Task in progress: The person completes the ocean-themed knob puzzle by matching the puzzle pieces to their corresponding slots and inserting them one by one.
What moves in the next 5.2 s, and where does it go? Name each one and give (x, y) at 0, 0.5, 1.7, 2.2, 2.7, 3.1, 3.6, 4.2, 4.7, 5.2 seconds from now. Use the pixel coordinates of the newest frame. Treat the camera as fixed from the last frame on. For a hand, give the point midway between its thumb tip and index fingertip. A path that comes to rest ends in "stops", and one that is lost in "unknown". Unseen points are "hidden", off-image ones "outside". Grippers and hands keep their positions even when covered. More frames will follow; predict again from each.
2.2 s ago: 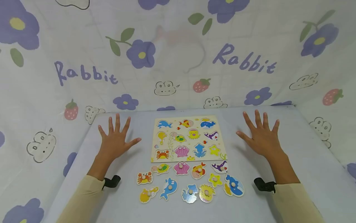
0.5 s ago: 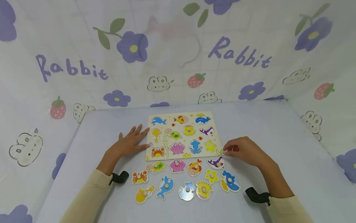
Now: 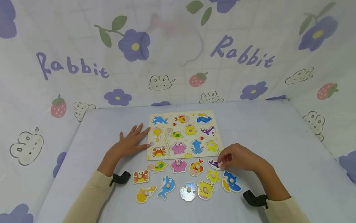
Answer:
purple shark puzzle piece: (216, 165) (215, 165) (216, 155) (216, 135) (208, 132) stops
right hand: (218, 161) (216, 160) (218, 152) (215, 136) (210, 131) (209, 131) (209, 131) (209, 131) (205, 143) (199, 159)

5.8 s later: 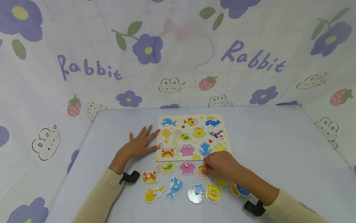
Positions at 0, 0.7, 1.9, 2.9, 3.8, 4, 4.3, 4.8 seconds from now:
orange and red fish puzzle piece: (203, 172) (204, 171) (205, 158) (197, 128) (191, 123) stops
right hand: (206, 167) (205, 168) (204, 154) (197, 127) (193, 122) stops

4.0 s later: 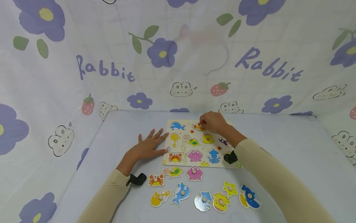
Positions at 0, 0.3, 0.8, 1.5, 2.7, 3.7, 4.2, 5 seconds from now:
pink shell puzzle piece: (195, 173) (195, 173) (195, 173) (195, 173) (194, 174) (195, 160) (194, 156) (194, 155)
right hand: (202, 126) (201, 126) (200, 125) (206, 137) (195, 167) (196, 156) (195, 152) (195, 150)

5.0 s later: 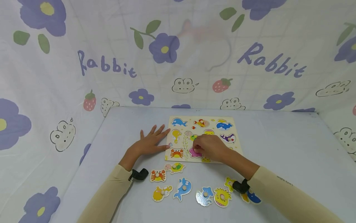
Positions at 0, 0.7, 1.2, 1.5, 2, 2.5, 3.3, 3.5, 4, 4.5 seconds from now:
dark blue whale puzzle piece: (251, 196) (251, 196) (251, 196) (251, 196) (252, 193) (252, 193) (254, 189) (254, 189) (247, 163) (234, 139)
right hand: (196, 147) (202, 146) (225, 157) (238, 172) (245, 186) (246, 185) (249, 180) (248, 179) (243, 158) (233, 137)

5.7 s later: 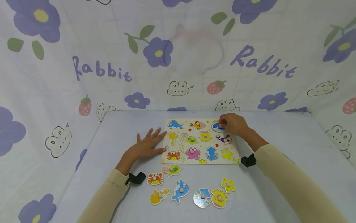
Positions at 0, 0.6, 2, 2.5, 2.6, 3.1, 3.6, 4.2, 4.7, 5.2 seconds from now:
yellow starfish puzzle piece: (228, 185) (228, 185) (228, 185) (228, 185) (228, 185) (228, 185) (228, 185) (229, 180) (229, 165) (229, 155)
right hand: (219, 125) (218, 125) (218, 124) (221, 138) (222, 143) (225, 173) (225, 180) (227, 175) (227, 162) (227, 152)

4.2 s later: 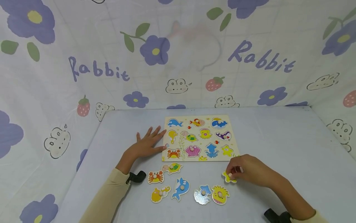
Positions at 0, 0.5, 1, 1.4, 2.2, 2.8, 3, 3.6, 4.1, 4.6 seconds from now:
yellow starfish puzzle piece: (229, 177) (229, 162) (229, 152) stops
right hand: (226, 171) (227, 159) (227, 149) (226, 147) (224, 148) (224, 149) (220, 150) (215, 183) (215, 187) (218, 190)

